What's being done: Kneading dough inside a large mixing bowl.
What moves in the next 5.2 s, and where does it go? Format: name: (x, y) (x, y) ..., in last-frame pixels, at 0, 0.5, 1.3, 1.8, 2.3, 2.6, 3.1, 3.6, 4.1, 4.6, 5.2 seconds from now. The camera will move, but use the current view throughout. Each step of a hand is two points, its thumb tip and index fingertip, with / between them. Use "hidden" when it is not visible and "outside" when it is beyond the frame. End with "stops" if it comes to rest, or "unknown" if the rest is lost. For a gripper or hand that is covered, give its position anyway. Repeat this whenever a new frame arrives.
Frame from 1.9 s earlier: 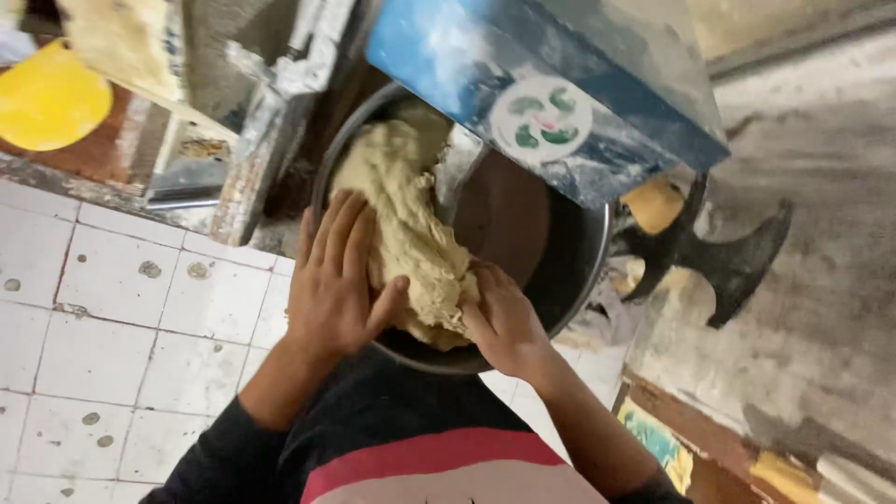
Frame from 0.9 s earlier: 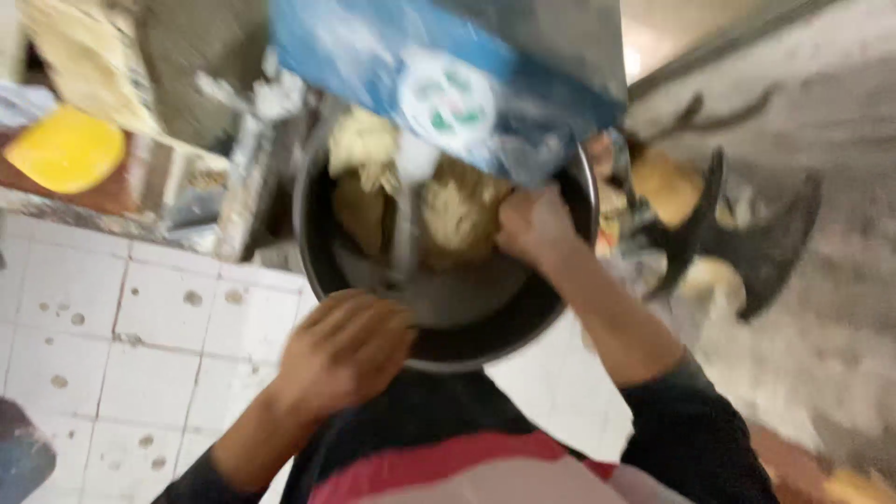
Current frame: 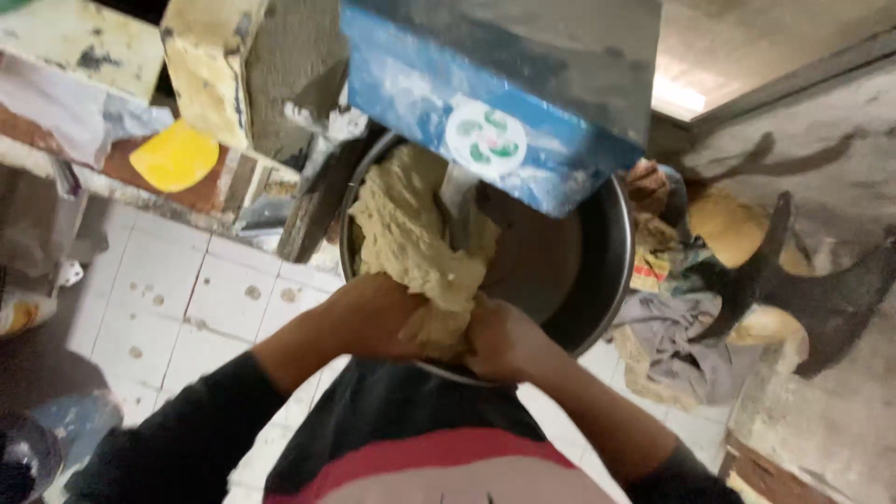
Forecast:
pale yellow dough: (420, 245) (464, 267) (472, 257) (429, 220) (437, 219) (401, 199) (350, 177) (401, 247) (463, 253) (460, 240) (415, 207)
left hand: (426, 345)/(415, 311) (529, 365)/(521, 308) (364, 286)/(347, 289) (353, 294)/(354, 283) (362, 295)/(364, 290) (347, 288)/(347, 279) (372, 282)/(344, 233) (449, 328)/(448, 282) (566, 379)/(590, 319) (333, 203)/(325, 186) (320, 238)/(309, 218)
right hand: (457, 347)/(457, 314) (547, 307)/(554, 294) (529, 263)/(563, 228) (488, 202)/(502, 193) (494, 186)/(495, 184) (513, 192)/(517, 182) (465, 200)/(480, 163) (440, 358)/(442, 322) (525, 274)/(519, 225) (509, 234)/(525, 183) (481, 169)/(483, 165)

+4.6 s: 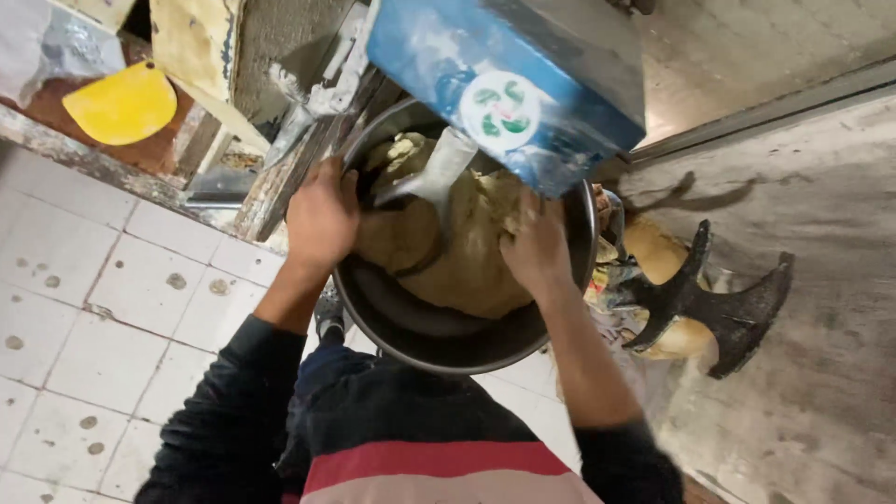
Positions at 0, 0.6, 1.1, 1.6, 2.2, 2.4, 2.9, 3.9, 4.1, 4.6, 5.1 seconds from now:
pale yellow dough: (455, 238) (412, 201) (392, 205) (445, 272) (459, 220) (430, 195) (397, 202) (406, 236) (402, 259) (441, 262) (439, 241)
left hand: (350, 177)/(342, 160) (333, 210)/(320, 189) (370, 244)/(323, 193) (452, 358)/(432, 275) (353, 241)/(341, 217) (330, 168)/(323, 142) (330, 226)/(324, 209) (354, 237)/(348, 210) (367, 290)/(329, 255) (401, 324)/(341, 280) (377, 291)/(339, 266)
right hand: (503, 237)/(523, 193) (486, 173)/(482, 171) (471, 222)/(473, 208) (505, 279)/(526, 239) (497, 262)/(512, 259) (473, 251)/(483, 234) (480, 212)/(485, 178) (455, 314)/(458, 285) (467, 311)/(484, 306) (485, 272)/(489, 242) (480, 230)/(484, 221)

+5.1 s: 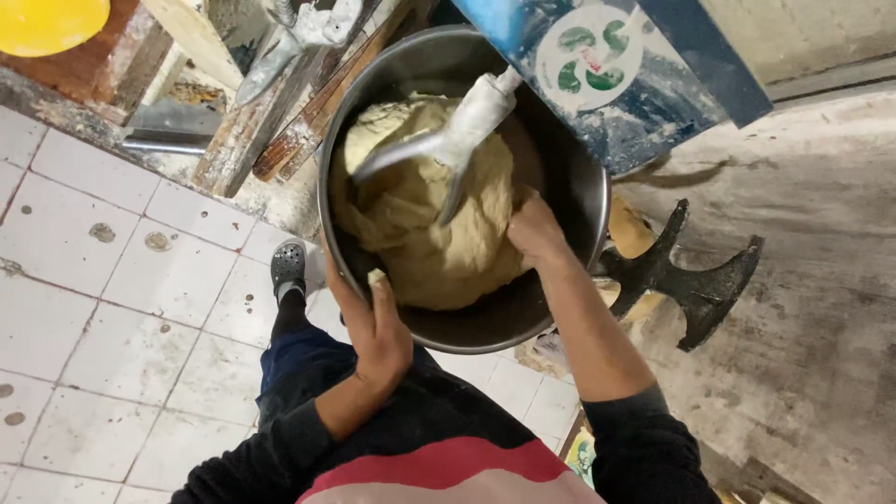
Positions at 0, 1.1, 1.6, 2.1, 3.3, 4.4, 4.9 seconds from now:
pale yellow dough: (434, 210) (407, 188) (430, 239) (462, 235) (438, 189) (407, 182) (399, 216)
left hand: (377, 274)/(330, 240) (345, 213)/(319, 166) (379, 266)/(328, 222) (351, 222)/(324, 177) (345, 229)/(330, 176) (330, 217)/(332, 172) (347, 244)/(317, 187)
right hand: (485, 205)/(486, 193) (485, 198)/(497, 162) (434, 332)/(509, 238) (530, 243)/(545, 184) (482, 231)/(504, 210) (416, 282)/(448, 253) (413, 313)/(429, 267)

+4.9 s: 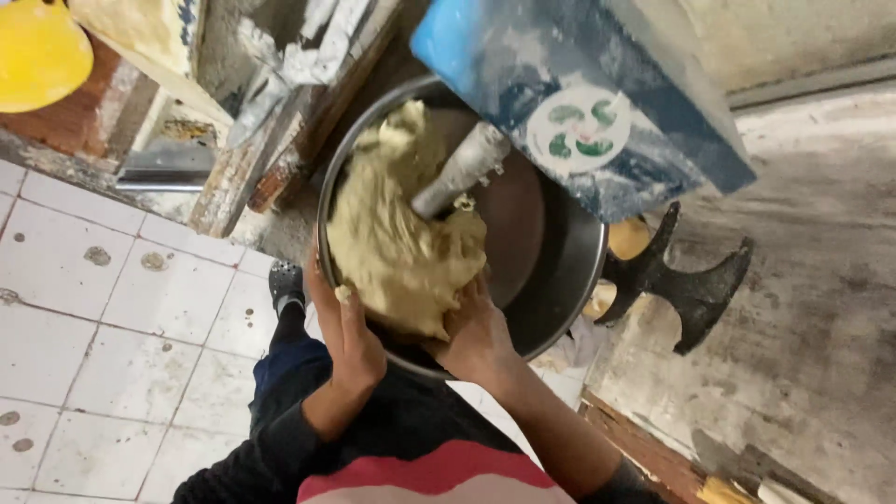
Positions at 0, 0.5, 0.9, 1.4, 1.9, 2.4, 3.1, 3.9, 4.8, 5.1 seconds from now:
pale yellow dough: (399, 238) (401, 250) (421, 230) (432, 208) (435, 195) (444, 201) (390, 203) (439, 232) (417, 205) (417, 205)
left hand: (349, 290)/(315, 230) (352, 291)/(310, 257) (351, 300)/(315, 263) (343, 305)/(324, 266) (320, 231)/(309, 191) (324, 219)/(317, 166) (359, 312)/(302, 253) (540, 376)/(553, 328) unknown
right hand: (420, 334)/(433, 287) (491, 294)/(496, 263) (472, 327)/(491, 281) (494, 268)/(502, 266) (486, 191)/(516, 176) (539, 220)/(519, 204) (416, 312)/(422, 262) (595, 317)/(598, 281) outside outside

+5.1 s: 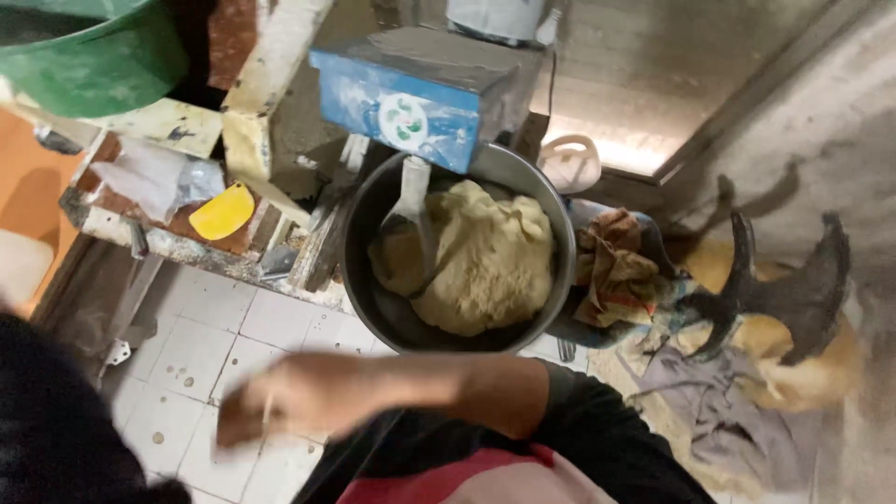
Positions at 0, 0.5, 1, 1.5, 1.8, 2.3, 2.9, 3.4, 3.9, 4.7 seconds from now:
pale yellow dough: (476, 259) (476, 259) (476, 259) (476, 259) (476, 259) (476, 259) (428, 298) (475, 285) (478, 288) (471, 261)
right hand: (237, 443)/(232, 439) outside outside (365, 376)/(367, 371) (374, 334)/(381, 331) (435, 280)/(453, 279) (437, 279)/(456, 267) (477, 234)/(476, 212) (456, 265)/(479, 256) (429, 190)/(430, 197)

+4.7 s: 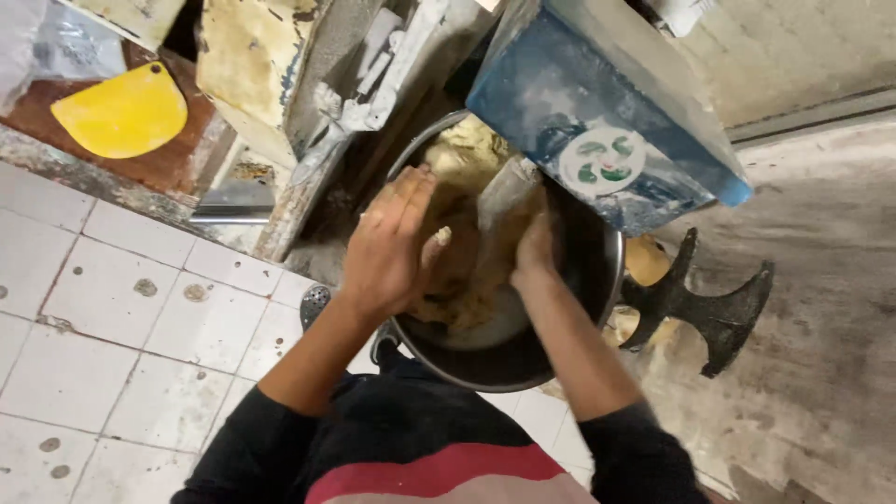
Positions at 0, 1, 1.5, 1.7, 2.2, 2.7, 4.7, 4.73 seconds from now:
pale yellow dough: (465, 217) (414, 263) (478, 288) (517, 258) (468, 215) (457, 228) (469, 224) (468, 225)
left hand: (441, 237)/(431, 174) (495, 342)/(419, 290) (584, 392)/(558, 320) (595, 320)/(580, 286) (468, 332)/(474, 319) (447, 272)/(457, 224) (454, 257)/(460, 224) (456, 254)/(454, 224)
right hand: (540, 200)/(516, 191) (501, 251)/(487, 227) (596, 292)/(581, 248) (640, 305)/(633, 283) (546, 267)/(559, 241) (538, 332)/(544, 301) (555, 204)/(551, 181) (558, 223)/(553, 187)

